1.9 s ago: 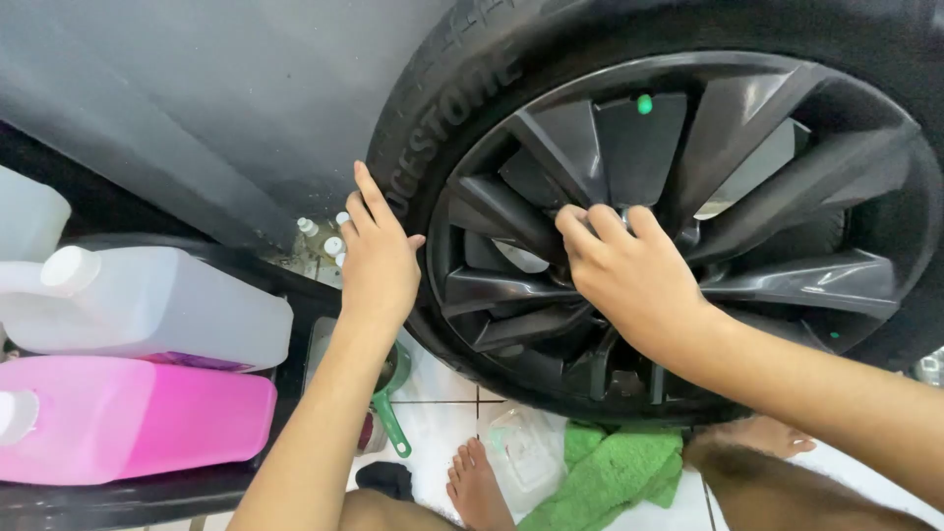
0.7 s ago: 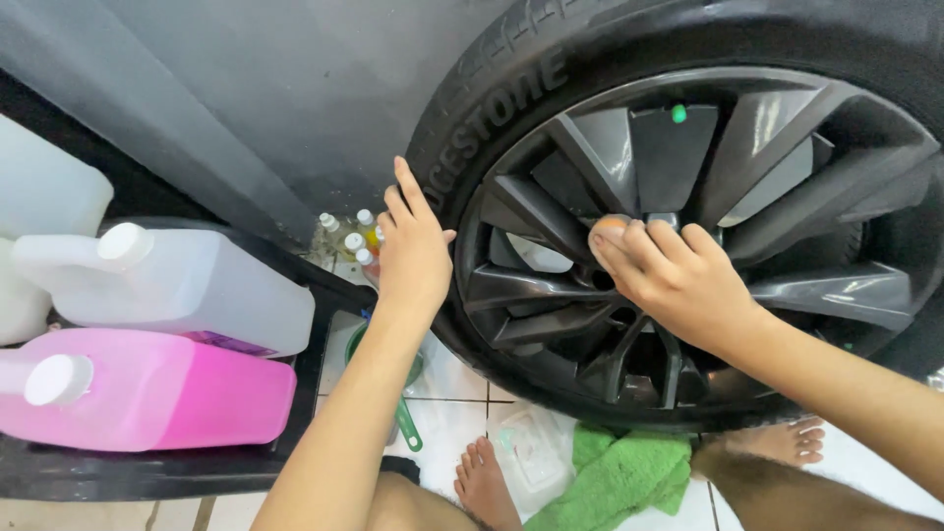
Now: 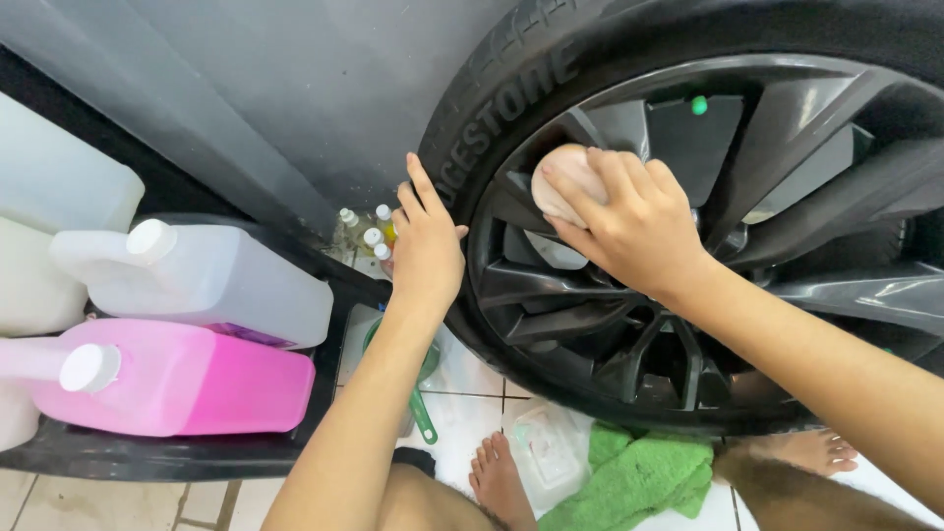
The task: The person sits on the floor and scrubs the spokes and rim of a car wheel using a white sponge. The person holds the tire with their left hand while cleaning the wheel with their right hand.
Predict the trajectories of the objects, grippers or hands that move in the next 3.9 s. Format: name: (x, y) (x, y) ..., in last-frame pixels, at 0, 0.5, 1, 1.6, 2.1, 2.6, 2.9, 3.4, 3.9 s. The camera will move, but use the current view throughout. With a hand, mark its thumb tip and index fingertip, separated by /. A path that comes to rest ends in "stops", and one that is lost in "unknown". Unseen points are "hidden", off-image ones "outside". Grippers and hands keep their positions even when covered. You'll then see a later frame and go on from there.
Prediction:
round white sponge pad: (568, 183) (579, 257) (631, 291) (619, 292) (557, 286) (533, 282) (499, 282) (498, 275) (515, 292)
right hand: (555, 210)/(549, 167) (571, 278)/(573, 254) (632, 300)/(631, 287) (617, 300)/(615, 281) (541, 307)/(564, 280) (522, 298)/(533, 269) (486, 302)/(499, 264) (479, 292)/(500, 261) (504, 315)/(513, 271)

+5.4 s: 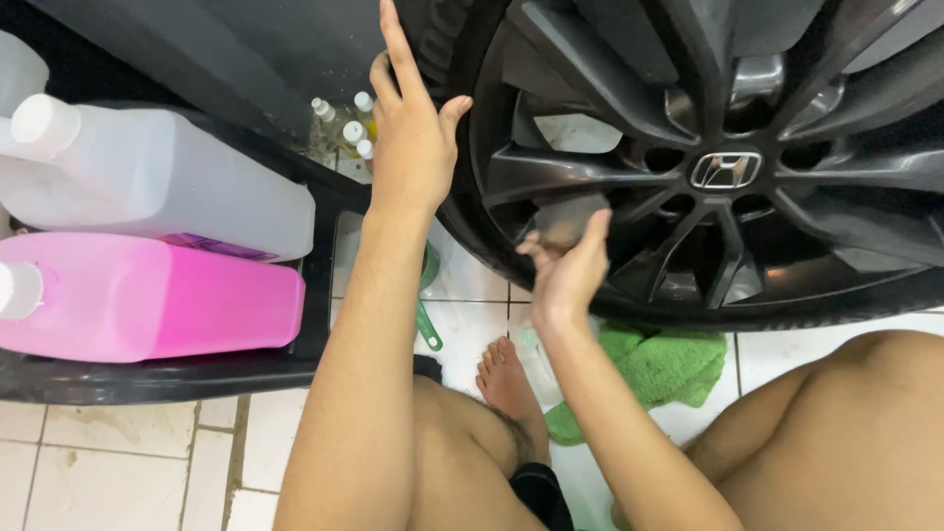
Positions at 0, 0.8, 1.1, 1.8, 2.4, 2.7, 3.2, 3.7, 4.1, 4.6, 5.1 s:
round white sponge pad: (568, 223) (529, 241) (595, 229) (590, 243) (686, 223) (703, 211) (651, 229) (600, 255) (586, 254) (588, 271) (575, 269)
left hand: (457, 97)/(381, 8) (467, 93)/(391, 16) (467, 98)/(392, 19) (461, 99)/(388, 8) (525, 106)/outside (484, 115)/(384, 9) stops
right hand: (605, 212)/(567, 212) (509, 263)/(529, 221) (569, 250)/(601, 207) (567, 261)/(588, 220) (659, 245)/(702, 202) (666, 224)/(722, 195) (624, 243)/(667, 220) (574, 272)/(607, 240) (558, 263)/(604, 244) (567, 277)/(600, 265) (554, 276)/(588, 262)

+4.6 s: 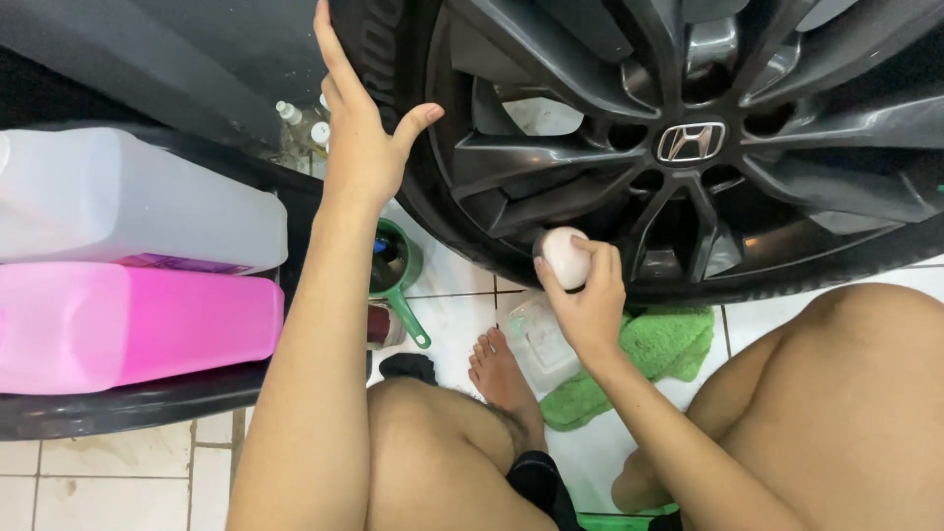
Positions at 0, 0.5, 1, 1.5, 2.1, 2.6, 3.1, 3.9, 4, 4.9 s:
round white sponge pad: (562, 257) (549, 255) (556, 264) (561, 270) (596, 287) (631, 251) (645, 251) (716, 201) (683, 214) (718, 165)
left hand: (438, 100)/(319, 9) (437, 102)/(318, 9) (433, 100)/(314, 20) (431, 102)/(312, 21) (384, 73)/(315, 13) (393, 46)/(318, 10) (399, 47)/(323, 9) stops
right hand: (541, 264)/(574, 249) (528, 264)/(561, 247) (533, 269)/(564, 261) (539, 273)/(567, 270) (586, 303)/(600, 281) (627, 268)/(632, 243) (638, 273)/(641, 234) (689, 223)/(721, 181) (673, 232)/(689, 196) (694, 185)/(711, 157)

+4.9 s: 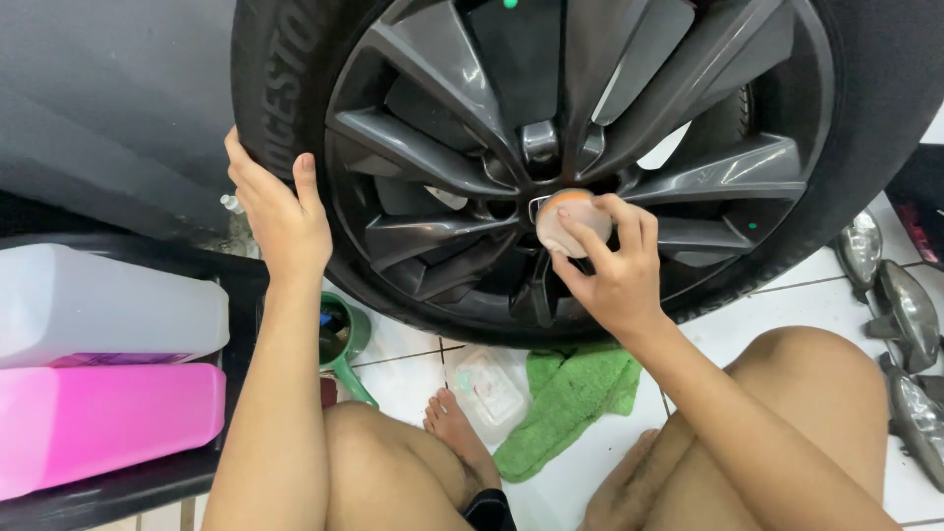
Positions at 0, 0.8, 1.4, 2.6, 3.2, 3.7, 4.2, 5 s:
round white sponge pad: (572, 223) (564, 214) (634, 224) (707, 217) (729, 205) (750, 214) (715, 193) (628, 208)
right hand: (560, 240)/(563, 218) (556, 242)/(541, 219) (615, 244)/(628, 211) (668, 225)/(716, 200) (689, 211)/(742, 190) (712, 222)/(767, 200) (680, 204)/(711, 168) (605, 225)/(617, 193)

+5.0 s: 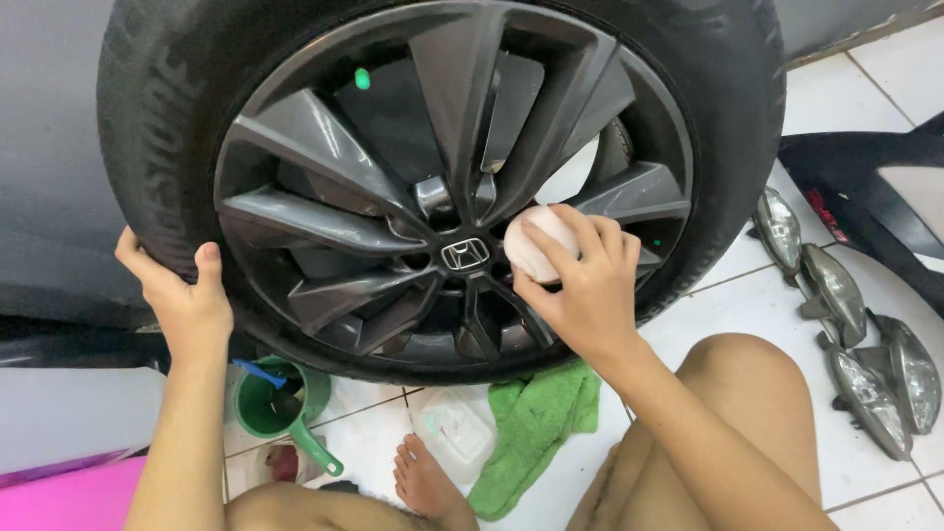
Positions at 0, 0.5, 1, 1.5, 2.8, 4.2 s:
round white sponge pad: (540, 243) (566, 231) (521, 284) (569, 279) (597, 281) (550, 275)
right hand: (523, 262)/(526, 232) (543, 242)/(558, 208) (499, 304)/(515, 267) (544, 293)/(566, 263) (569, 292)/(602, 260) (523, 288)/(549, 258)

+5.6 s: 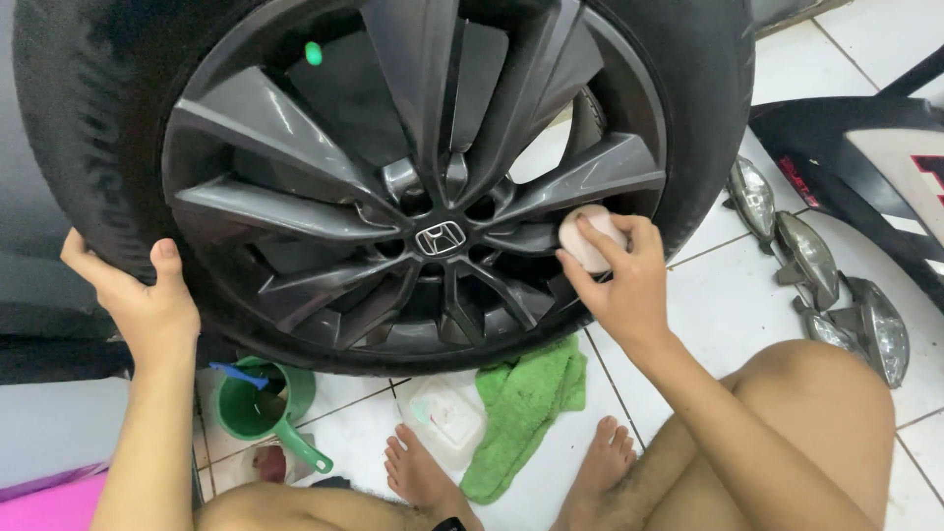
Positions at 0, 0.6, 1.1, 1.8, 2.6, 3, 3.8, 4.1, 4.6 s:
round white sponge pad: (592, 237) (561, 261) (603, 271) (550, 285) (572, 297) (566, 291) (511, 288) (531, 291) (502, 294)
right hand: (565, 253)/(578, 221) (532, 278)/(567, 251) (578, 273)/(615, 266) (525, 290)/(549, 282) (557, 311)/(561, 284) (552, 303)/(554, 279) (493, 305)/(502, 278) (516, 305)/(524, 281) (484, 311)/(488, 287)

